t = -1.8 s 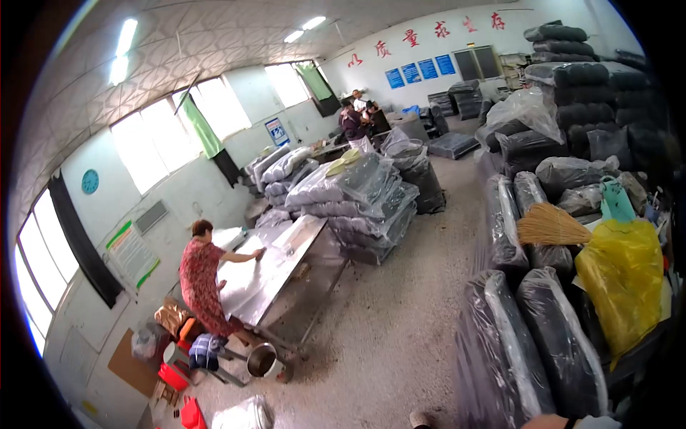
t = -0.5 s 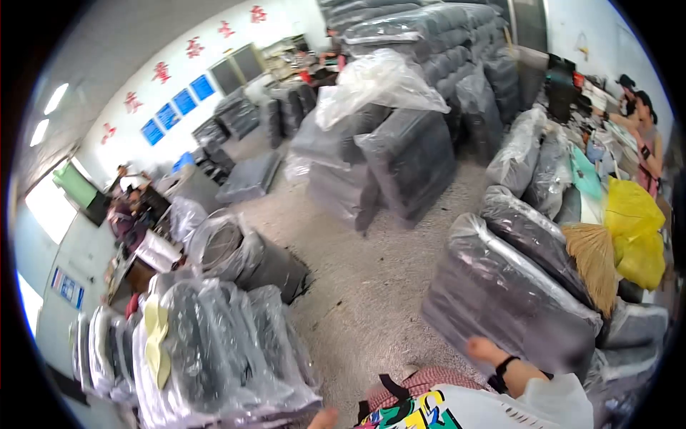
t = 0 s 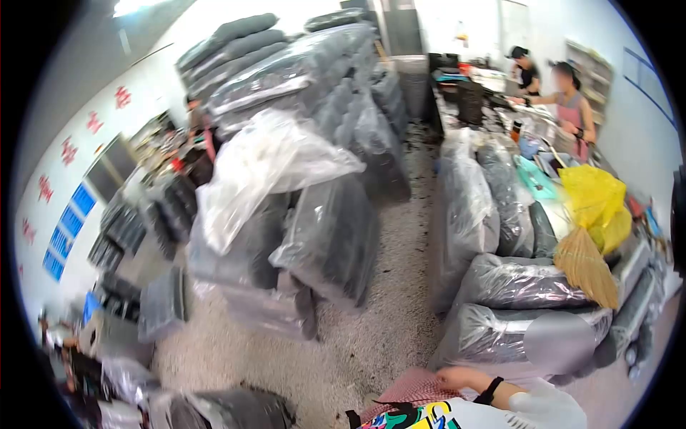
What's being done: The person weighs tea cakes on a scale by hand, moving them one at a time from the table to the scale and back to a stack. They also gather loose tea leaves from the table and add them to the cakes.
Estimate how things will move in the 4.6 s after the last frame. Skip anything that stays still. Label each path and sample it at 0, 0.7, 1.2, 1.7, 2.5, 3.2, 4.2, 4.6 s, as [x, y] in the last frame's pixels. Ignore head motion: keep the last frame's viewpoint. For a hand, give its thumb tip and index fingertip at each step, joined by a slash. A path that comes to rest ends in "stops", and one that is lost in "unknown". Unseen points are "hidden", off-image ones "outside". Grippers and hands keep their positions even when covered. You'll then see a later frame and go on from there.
dark round tea cake: hidden [453, 92] [453, 92] [453, 92] [454, 91] [460, 80] [453, 74] [454, 70]
left hand: [308, 417]/[306, 414] [362, 92]/[370, 86] [375, 56]/[375, 52] [400, 65]/[401, 65] [424, 64]/[427, 65] [442, 60]/[440, 58] [449, 59]/[450, 59] [444, 55]/[445, 53]
right hand: [436, 386]/[435, 379] [408, 187]/[407, 184] [409, 122]/[409, 123] [424, 87]/[425, 88] [442, 88]/[449, 87] [452, 77]/[454, 77] [448, 68]/[451, 70] [446, 66]/[450, 65]

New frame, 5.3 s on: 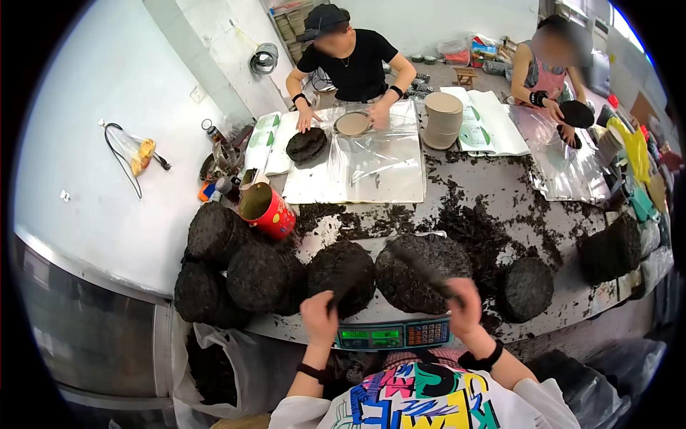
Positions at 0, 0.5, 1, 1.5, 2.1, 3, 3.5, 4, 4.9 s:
dark round tea cake: [420, 268] [448, 256] [388, 276] [386, 275] [439, 280] [540, 170] stops
dark round tea cake: [343, 279] [306, 273] [272, 268] [258, 267] stops
dark round tea cake: [527, 287] [527, 287] [527, 287] [527, 287] [527, 287] [527, 286] [502, 199] [311, 188] [383, 187]
left hand: [330, 306]/[328, 296] [288, 291]/[289, 288] [259, 289]/[267, 277] [282, 304]/[273, 294] [421, 294]/[405, 271] [318, 280]/[315, 272] [243, 279]/[221, 284] [240, 273]/[220, 274] [241, 272]/[218, 266]
right hand: [453, 301]/[452, 285] [473, 271]/[473, 270] [425, 311]/[418, 291] [458, 352]/[456, 350] [467, 290]/[472, 278] [534, 294]/[554, 287] [527, 217]/[525, 203] [314, 191]/[311, 188] [411, 183]/[392, 182]

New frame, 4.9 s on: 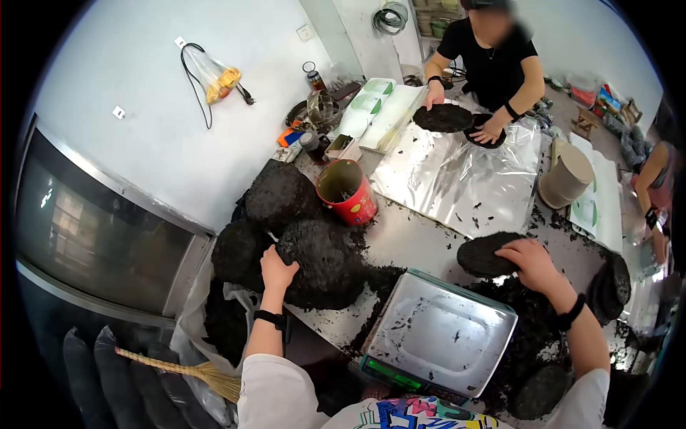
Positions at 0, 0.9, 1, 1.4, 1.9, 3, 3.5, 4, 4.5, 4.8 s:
dark round tea cake: [318, 261] [318, 261] [308, 262] [376, 286] [441, 330] hidden hidden hidden hidden hidden
dark round tea cake: [491, 254] [573, 223] [564, 224] [552, 307] [500, 360] [461, 345] [485, 354] [513, 325] [476, 233] [407, 239]
left hand: [294, 262]/[272, 244] [290, 275]/[268, 264] [283, 271]/[263, 261] [336, 297]/[342, 283] [426, 345]/[425, 330] [336, 328]/[341, 317] [453, 360]/[449, 329] [362, 344]/[348, 325] [394, 275]/[390, 256] [329, 286]/[333, 282]
right hand: [520, 265]/[503, 254] [580, 241]/[581, 225] [567, 244]/[567, 229] [573, 314]/[563, 300] [533, 368]/[542, 356] [561, 406]/[568, 402] [499, 374]/[508, 360] [529, 346]/[529, 337] [488, 246]/[487, 239] [416, 231]/[428, 228]

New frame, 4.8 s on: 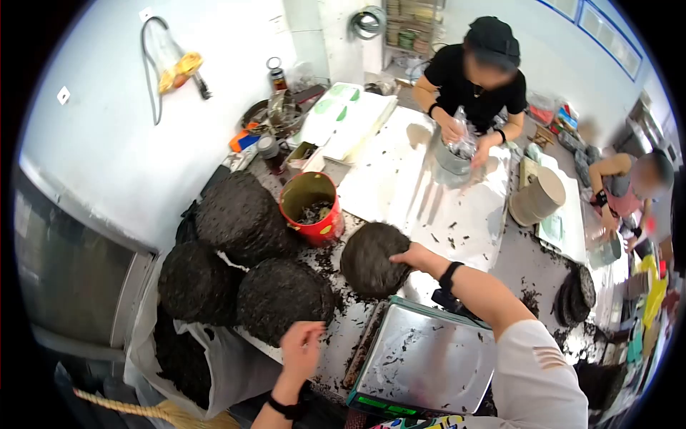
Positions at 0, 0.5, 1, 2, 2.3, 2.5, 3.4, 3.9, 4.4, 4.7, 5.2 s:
dark round tea cake: [376, 260] [511, 292] [424, 255] stops
dark round tea cake: [283, 300] [289, 308] [280, 315] [391, 356] [451, 364] [451, 364] [451, 364] [462, 369] [459, 373] [464, 375] [466, 374]
dark round tea cake: hidden hidden hidden [319, 348] [319, 348] [319, 348] [319, 348] [307, 336] [449, 383] [449, 383] hidden
left hand: [315, 330]/[320, 325] [266, 318]/[245, 296] [257, 324]/[244, 312] [374, 368]/[357, 346] [416, 377]/[409, 360] [334, 376]/[332, 368] [340, 385]/[332, 372] [291, 344]/[265, 334] [413, 418]/[405, 421] [346, 395]/[349, 398] [448, 375]/[437, 346]
right hand: [396, 256]/[406, 250] [529, 301]/[537, 291] [430, 375]/[436, 349] [537, 412]/[538, 414] [510, 400]/[514, 387] [473, 424]/[475, 414] [495, 405]/[497, 395] [485, 383]/[502, 369] [499, 387]/[504, 375] [459, 422]/[457, 419] [491, 385]/[494, 372]

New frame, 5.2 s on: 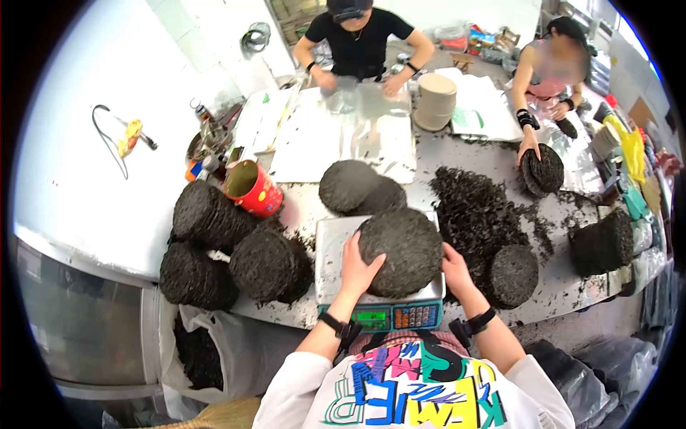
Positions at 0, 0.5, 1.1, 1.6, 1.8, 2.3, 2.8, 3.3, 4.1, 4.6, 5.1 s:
dark round tea cake: [400, 252] [397, 252] [397, 251] [470, 220] [511, 164] [515, 150] stops
dark round tea cake: [265, 264] [265, 264] [265, 264] [265, 264] [265, 264] [266, 267] [299, 243] [389, 260] hidden hidden hidden
dark round tea cake: [514, 275] [514, 275] [514, 275] [514, 275] [514, 275] [513, 273] [520, 269] [388, 249] [420, 253] [308, 180] [313, 187]
left hand: [377, 255]/[355, 233] [384, 262]/[388, 234] [399, 254]/[392, 230] [403, 244]/[395, 216] [298, 243]/[287, 230] [253, 270]/[232, 274] [305, 271]/[295, 257] [326, 297]/[327, 294] [396, 256]/[374, 238] [296, 196]/[290, 194] [261, 273]/[239, 270]
right hand: [437, 258]/[434, 245] [424, 240]/[427, 229] [457, 232]/[457, 231] [496, 230]/[490, 227] [525, 184]/[521, 188] [521, 283]/[537, 287] [538, 275]/[540, 269] [457, 285]/[457, 278] [452, 259]/[454, 247] [410, 258]/[414, 236] [514, 282]/[528, 276]

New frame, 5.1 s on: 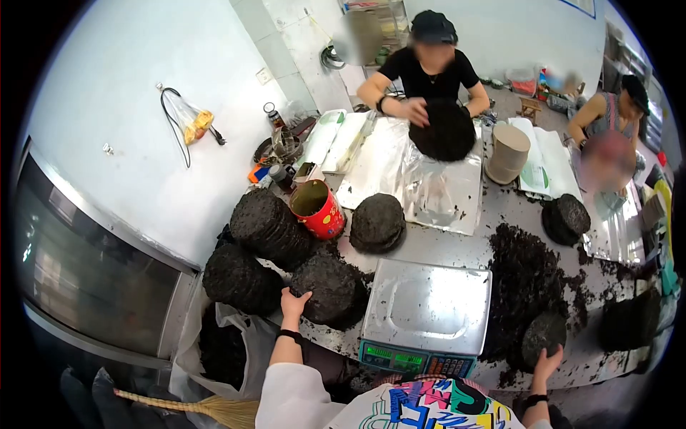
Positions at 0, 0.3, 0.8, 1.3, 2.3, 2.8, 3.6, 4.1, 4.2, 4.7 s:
dark round tea cake: [325, 289] [324, 290] [420, 304] [445, 308] [458, 307] [472, 315] [461, 300] [408, 295] [390, 286] [331, 296]
dark round tea cake: [544, 339] [544, 338] [544, 325] hidden hidden hidden hidden [432, 319] [437, 303] [448, 307]
left hand: [311, 294]/[289, 286] [305, 296]/[293, 288] [393, 308]/[388, 296] [363, 314]/[362, 305] [437, 309]/[418, 286] [451, 320]/[439, 298] [434, 291]/[422, 268] [371, 288]/[375, 280] [354, 288]/[365, 282] [390, 307]/[384, 285]
right hand: [545, 350]/[559, 345] [540, 355]/[552, 361] [547, 357]/[548, 353] [494, 351]/[494, 346] [498, 311]/[498, 298] [510, 317]/[501, 312] [503, 294]/[510, 278] [463, 286]/[456, 281] [464, 294]/[462, 286] [480, 308]/[479, 296]

